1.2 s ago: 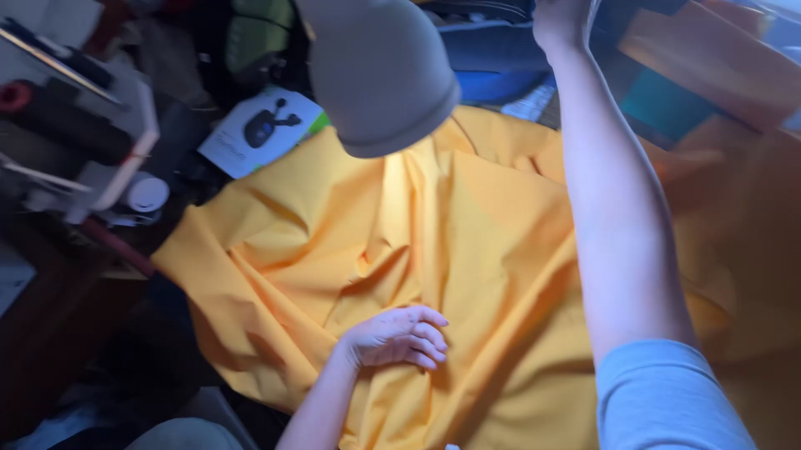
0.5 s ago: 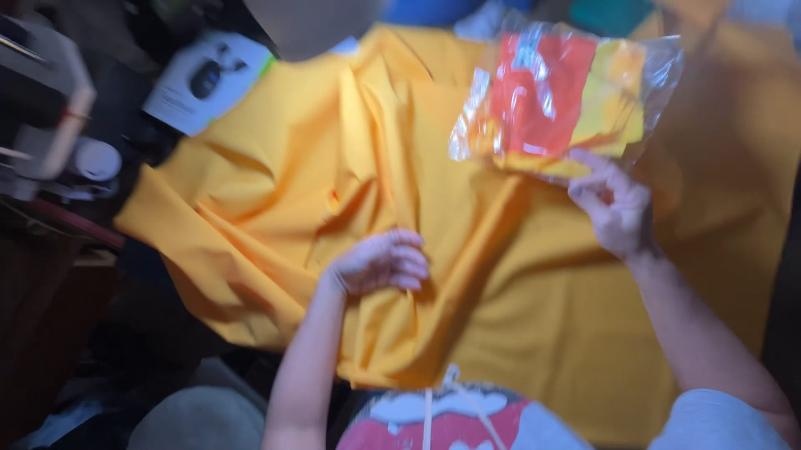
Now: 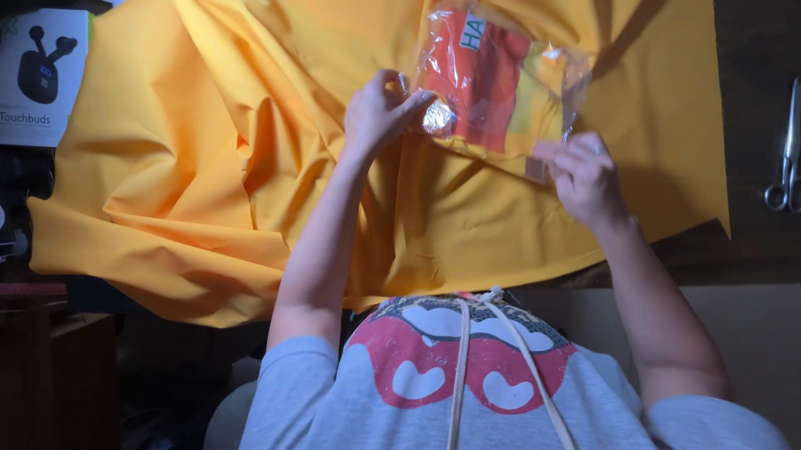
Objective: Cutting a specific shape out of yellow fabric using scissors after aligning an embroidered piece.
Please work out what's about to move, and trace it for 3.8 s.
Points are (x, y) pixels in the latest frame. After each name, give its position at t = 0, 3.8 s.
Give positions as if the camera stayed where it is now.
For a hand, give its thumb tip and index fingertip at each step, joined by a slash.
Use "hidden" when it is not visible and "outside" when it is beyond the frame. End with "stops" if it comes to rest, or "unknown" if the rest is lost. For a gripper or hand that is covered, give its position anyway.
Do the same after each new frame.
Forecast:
orange fabric piece with label: (473, 77) (538, 89)
yellow SARAH piece with white label: (519, 140) (589, 202)
lemon-yellow embroidered fabric piece: (544, 94) (624, 29)
left hand: (429, 96)/(398, 88) (439, 82)/(459, 54)
right hand: (549, 157)/(538, 157) (647, 39)/(658, 18)

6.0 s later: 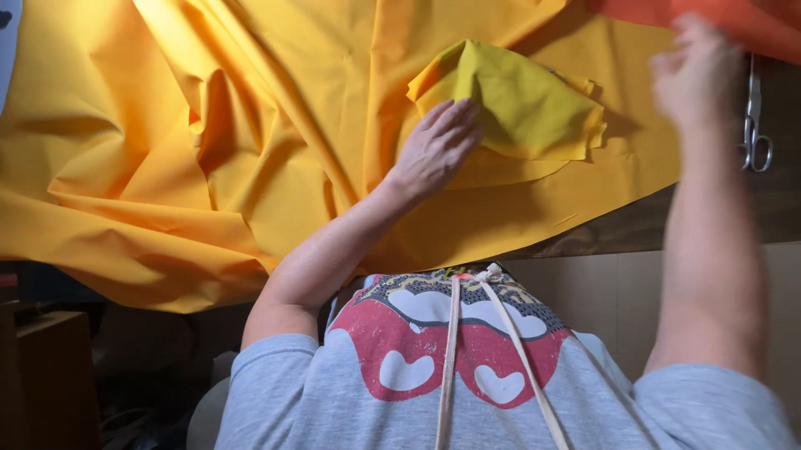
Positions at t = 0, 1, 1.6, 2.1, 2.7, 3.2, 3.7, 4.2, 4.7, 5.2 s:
large yellow fabric sheet: (363, 138) (363, 138) (363, 138) (363, 138) (363, 138) (363, 138) (363, 138) (279, 40) (327, 74) (374, 107)
orange fabric piece with label: (732, 22) (654, 73) stops
green embroidered fabric piece: hidden (402, 111) (405, 94) (474, 46) outside hidden hidden hidden hidden hidden
yellow SARAH piece with white label: (513, 165) (488, 177) (513, 156) (499, 199) (472, 194) (415, 160) (407, 151) (346, 138) (366, 139) (408, 140)
lemon-yellow embroidered fabric piece: (519, 100) (353, 191) (333, 178) (333, 178) (333, 178) (563, 49) outside stops
left hand: (472, 136)/(483, 127) (339, 78)/(338, 92) (440, 224)/(431, 217) (476, 257)/(470, 254) (394, 189)/(385, 187) (308, 183)/(292, 166) (342, 169)/(281, 138) (257, 93)/(249, 99) (411, 26)/outside (247, 181)/(247, 171)
right hand: (673, 54)/(677, 26) (503, 236)/(471, 237) (424, 164)/(423, 135) (519, 37)/(522, 23) (588, 3)/outside outside outside outside unknown

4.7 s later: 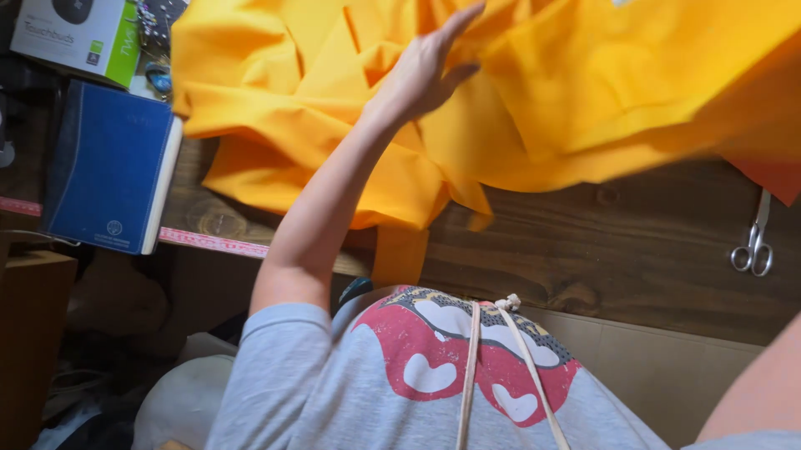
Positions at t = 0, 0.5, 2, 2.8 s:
large yellow fabric sheet: (399, 99) (426, 129) (517, 69) (432, 95)
yellow SARAH piece with white label: (427, 153) (484, 161) stops
left hand: (469, 68)/(470, 18) (294, 166)/(295, 158) (135, 71)/(98, 23) (250, 147)/(268, 141)

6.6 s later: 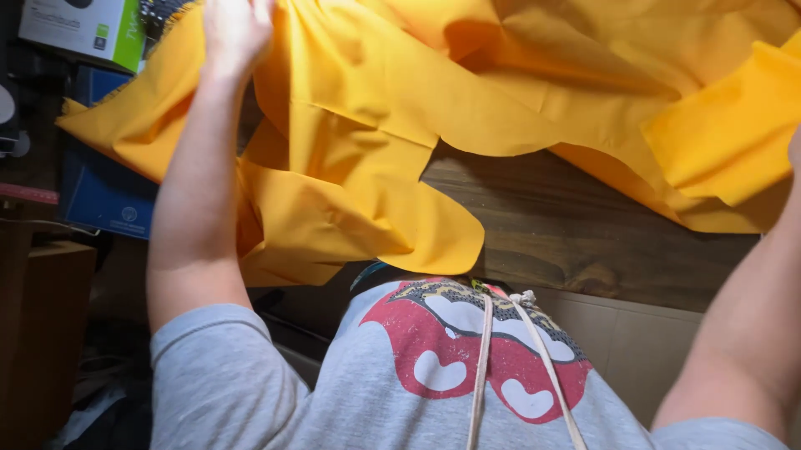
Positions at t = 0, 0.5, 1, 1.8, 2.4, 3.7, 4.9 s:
large yellow fabric sheet: (400, 100) (397, 96) (459, 65) (476, 150) (480, 197) (444, 99) (444, 99)
yellow SARAH piece with white label: hidden (570, 101) (657, 19) (660, 100) (660, 100) (655, 74) (446, 183)
left hand: (281, 10)/(255, 4) (337, 25)/(317, 38) (388, 90)/(375, 18) (388, 285)/(365, 269) (369, 249)/(346, 253) (423, 261)/(439, 210) (396, 161)/(380, 132)

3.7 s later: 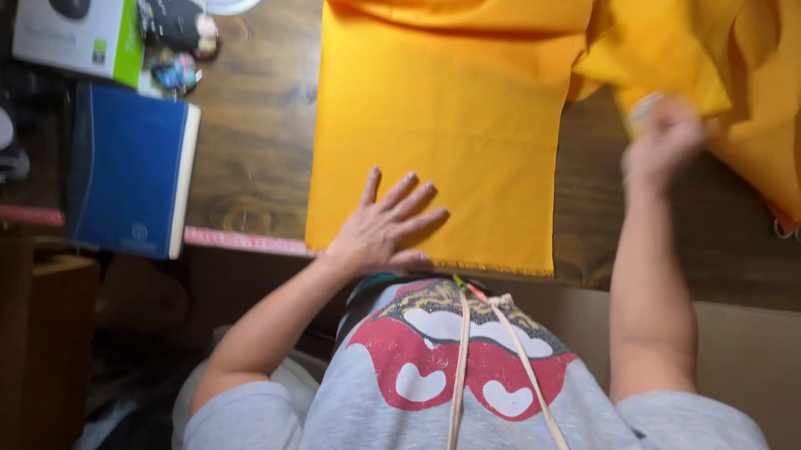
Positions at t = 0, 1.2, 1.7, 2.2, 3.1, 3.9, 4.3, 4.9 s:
yellow SARAH piece with white label: (657, 63) (449, 184) (460, 175) (457, 95) (430, 150) (442, 140) stops
left hand: (431, 264)/(445, 211) (401, 165)/(382, 135) (454, 161)/(441, 147) (266, 65)/(260, 96) (333, 157)/(318, 128) (345, 94)/(333, 58) (353, 102)/(320, 58) (369, 129)/(334, 85)
right hand: (646, 105)/(643, 111) (453, 213)/(466, 197) (452, 225)/(453, 215) (665, 78)/(664, 83) (536, 182)/(554, 173) (543, 80)/(559, 77) (557, 78)/(569, 76) (558, 80)/(572, 74)

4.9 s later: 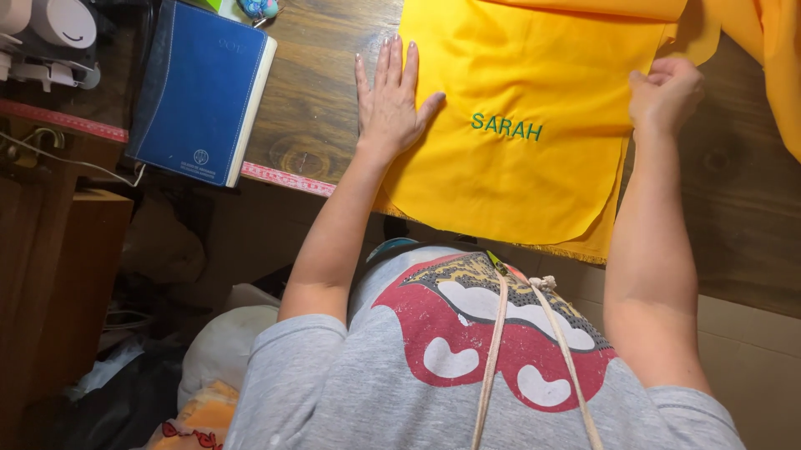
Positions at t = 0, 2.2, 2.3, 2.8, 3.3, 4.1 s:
large yellow fabric sheet: (613, 8) (613, 8) (613, 8) (613, 8) (613, 8) (574, 268)
yellow SARAH piece with white label: (511, 122) (500, 138) (500, 138) (500, 138) (500, 138) (493, 158)
left hand: (443, 93)/(413, 44) outside (433, 3)/outside (484, 146)/(471, 79) (451, 143)/(446, 103) (386, 198)/(369, 164)
right hand: (635, 72)/(651, 67) (506, 98)/(540, 40) (527, 86)/(552, 35) (657, 94)/(655, 74) (612, 145)/(613, 138) (578, 227)/(612, 205)

